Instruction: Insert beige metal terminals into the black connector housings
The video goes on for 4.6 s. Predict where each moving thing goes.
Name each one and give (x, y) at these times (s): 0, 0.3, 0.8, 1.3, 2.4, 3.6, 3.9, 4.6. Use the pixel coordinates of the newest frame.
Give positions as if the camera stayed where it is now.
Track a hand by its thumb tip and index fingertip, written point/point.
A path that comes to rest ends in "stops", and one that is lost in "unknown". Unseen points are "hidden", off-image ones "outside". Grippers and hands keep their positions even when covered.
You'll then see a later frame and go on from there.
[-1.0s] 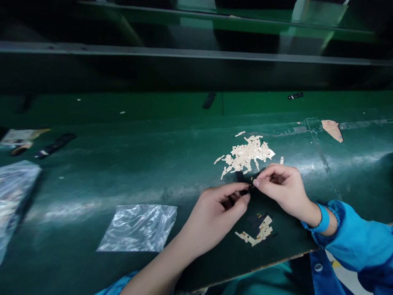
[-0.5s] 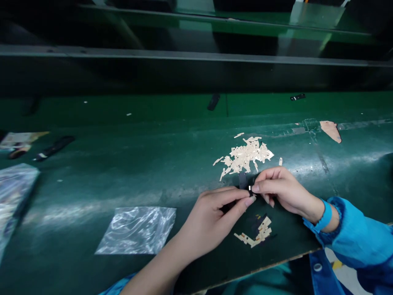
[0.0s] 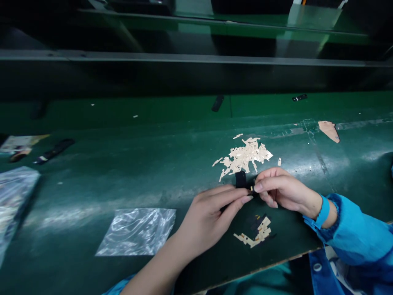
black plastic connector housing: (241, 181) (242, 183) (237, 179) (240, 183) (245, 186) stops
small black strip with gold terminal: (252, 190) (250, 193) (254, 187) (251, 182) (251, 180) (252, 180) (252, 180) hidden
left hand: (246, 197)/(252, 200) (244, 199)/(253, 201) (245, 194)/(251, 191) (243, 193)/(241, 164) (248, 198)/(247, 171) stops
right hand: (252, 190)/(260, 195) (251, 194)/(256, 197) (253, 188)/(258, 192) (252, 181)/(256, 186) stops

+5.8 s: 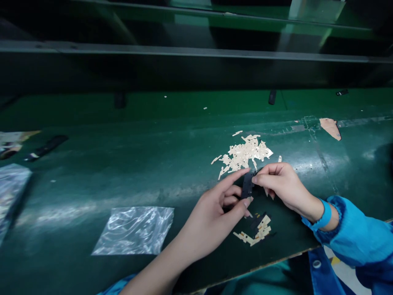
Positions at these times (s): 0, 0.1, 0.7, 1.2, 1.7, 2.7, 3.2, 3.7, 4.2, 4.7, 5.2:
left hand: (250, 199)/(249, 170) (250, 198)/(249, 170) (249, 196)/(246, 170) (248, 197)/(246, 171) (248, 198)/(248, 171) (248, 198)/(249, 172) (249, 197)/(249, 173) (247, 189)/(249, 173) (245, 192)/(248, 173) (241, 188)/(247, 168) (244, 187)/(252, 170)
right hand: (252, 179)/(259, 186) (252, 178)/(258, 186) (250, 179)/(256, 184) (251, 179)/(258, 184) (251, 180)/(257, 184) (251, 181)/(257, 184) (250, 181)/(257, 184) (249, 182)/(256, 185) (250, 181)/(254, 183) (243, 191)/(252, 194) (246, 192)/(254, 195)

